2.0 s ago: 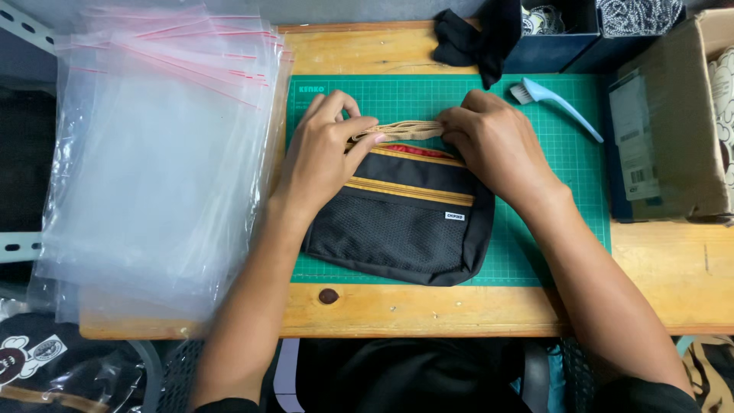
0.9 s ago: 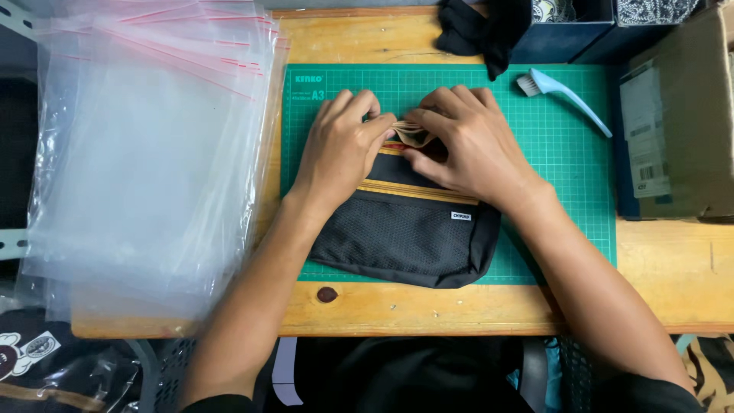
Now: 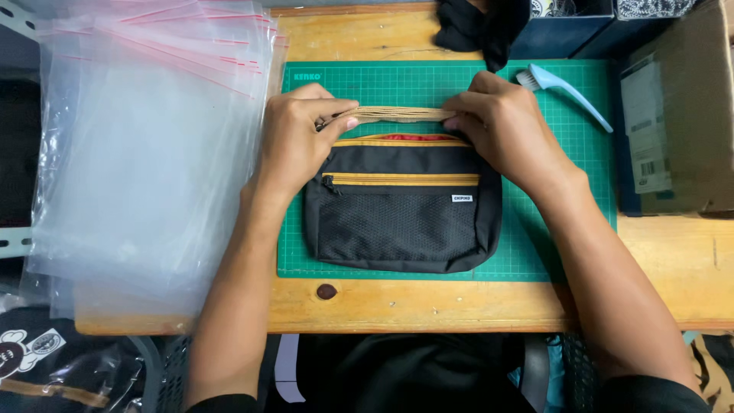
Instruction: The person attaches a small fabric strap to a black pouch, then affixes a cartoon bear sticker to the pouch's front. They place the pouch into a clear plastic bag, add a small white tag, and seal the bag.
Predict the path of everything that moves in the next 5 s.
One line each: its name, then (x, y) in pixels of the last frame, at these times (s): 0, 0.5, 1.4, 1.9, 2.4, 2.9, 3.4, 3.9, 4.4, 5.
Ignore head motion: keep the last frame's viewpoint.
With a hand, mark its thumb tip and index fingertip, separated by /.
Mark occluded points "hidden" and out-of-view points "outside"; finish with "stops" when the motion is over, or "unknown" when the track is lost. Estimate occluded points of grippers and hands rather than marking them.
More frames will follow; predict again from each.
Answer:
black pouch with tan zippers: (401, 203) (405, 206) (420, 216) (427, 215) (428, 227) (426, 230) (419, 232) (405, 227) (390, 203) (394, 204)
tan fabric strap: (399, 114) (406, 118) (412, 123) (411, 128) (416, 146) (412, 148) hidden hidden hidden (455, 132)
left hand: (357, 119)/(357, 102) (362, 128)/(372, 112) (394, 171)/(391, 162) (402, 161)/(398, 161) (412, 167)/(427, 171) (405, 175)/(417, 186) (428, 185)/(403, 174) (413, 157)/(377, 162) (381, 131)/(360, 138) (437, 185)/(449, 149)
right hand: (451, 117)/(442, 112) (445, 129)/(450, 113) (441, 131)/(438, 120) (448, 144)/(450, 134) (438, 168)/(445, 165) (442, 173)/(444, 170) (438, 204)/(437, 199) (437, 178)/(425, 180) (447, 150)/(435, 135) (464, 136)/(462, 127)

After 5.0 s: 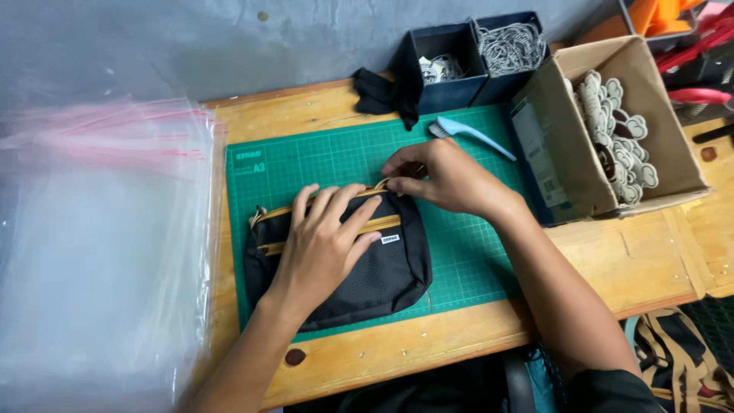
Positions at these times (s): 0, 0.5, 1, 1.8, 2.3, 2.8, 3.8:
small metal ball chain: hidden hidden hidden (472, 62) (399, 184) stops
left hand: (376, 233)/(379, 200) (380, 229)/(390, 196) (381, 232)/(390, 196) (380, 232)/(389, 196) (377, 228)/(384, 198) (383, 219)/(397, 191) (381, 218)/(388, 193)
right hand: (390, 186)/(387, 180) (500, 46)/(494, 35) (479, 28)/(480, 27) (476, 50)/(471, 49) (404, 182)/(397, 178) (405, 182)/(397, 172) (403, 187)/(400, 181)

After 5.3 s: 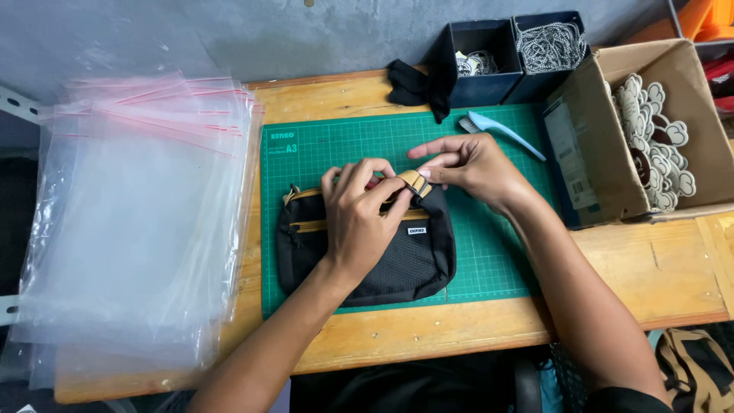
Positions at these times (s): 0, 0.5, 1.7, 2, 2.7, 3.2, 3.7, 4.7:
black pouch with tan zippers: (366, 241) (369, 241) (371, 241) (371, 241) (353, 223) stops
tan fabric strap: (414, 182) (407, 184) (419, 181) (421, 184) (383, 155) stops
small metal ball chain: (420, 174) (412, 176) (418, 189) (423, 190) (401, 178) (405, 180) (402, 176) (404, 171)
left hand: (406, 187)/(402, 189) (398, 182)/(399, 194) (412, 193)/(405, 200) (415, 199)/(410, 202) (407, 188)/(396, 199) (406, 184)/(408, 194) (398, 179)/(402, 192) (396, 173)/(407, 179)
right hand: (420, 179)/(412, 155) (415, 182)/(410, 168) (434, 176)/(428, 171) (447, 182)/(438, 173) (427, 177)/(414, 177) (411, 189)/(404, 179) (412, 190)/(412, 192) (410, 179)/(416, 184)

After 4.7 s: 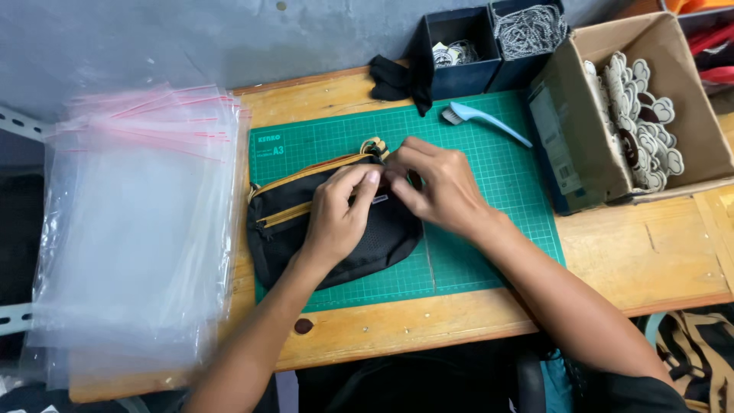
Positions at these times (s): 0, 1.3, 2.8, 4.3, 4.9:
black pouch with tan zippers: (336, 220) (361, 207) (339, 201) stops
small metal ball chain: (381, 166) (443, 168) (413, 153) stops
cartoon bear tag: hidden (615, 121) (452, 140) (444, 165) (445, 166)
left hand: (372, 169)/(385, 174) (443, 175)/(447, 168) (408, 154)/(416, 155) (405, 165)/(418, 156) (408, 163)/(417, 160)
right hand: (388, 174)/(393, 179) (623, 110)/(609, 122) (464, 107)/(449, 101) (435, 128)/(428, 126) (433, 131)/(427, 129)

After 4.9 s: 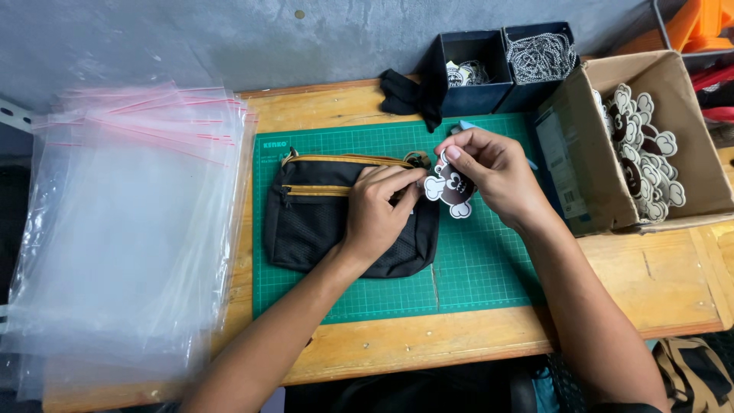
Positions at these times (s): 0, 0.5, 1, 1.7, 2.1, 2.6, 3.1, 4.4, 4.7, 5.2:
cartoon bear tag: (454, 184) (449, 186) (447, 192) (444, 191) (428, 191) (431, 197) (430, 202) (433, 198) (423, 203) (423, 201)
left hand: (419, 179)/(429, 177) (418, 181)/(431, 168) (417, 179)/(428, 172) (417, 173)/(425, 170) (412, 175)/(421, 169) (408, 161)/(418, 153) (427, 183)/(434, 175) (431, 180)/(430, 176) (422, 173)/(425, 171) (431, 178)/(427, 178)
right hand: (445, 148)/(439, 146) (442, 153)/(436, 151) (437, 156)/(431, 155) (439, 175)/(425, 164) (427, 178)/(431, 163) (436, 172)/(438, 168) (434, 179)/(434, 173) (437, 160)/(436, 159) (442, 187)/(444, 179) (449, 166)/(441, 161)

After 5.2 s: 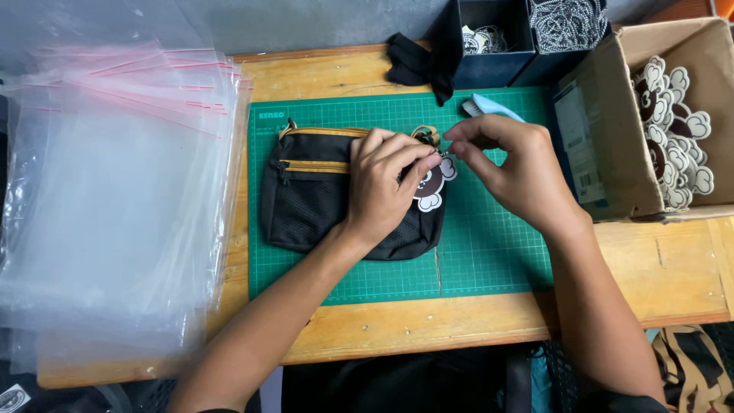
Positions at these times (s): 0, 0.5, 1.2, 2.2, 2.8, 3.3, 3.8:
small metal ball chain: (443, 150) (439, 154) (437, 151) (439, 141) (428, 144) (420, 146) (416, 141)
left hand: (439, 157)/(434, 156) (439, 159)/(433, 156) (434, 154)/(430, 156) (431, 145)/(442, 144) (420, 145)/(421, 145) (412, 149)/(410, 151) (413, 143)/(412, 146)
right hand: (458, 144)/(451, 138) (448, 152)/(445, 150) (445, 149)/(442, 145) (439, 138)/(440, 139) (429, 148)/(436, 142) (423, 149)/(430, 149) (421, 142)/(426, 145)

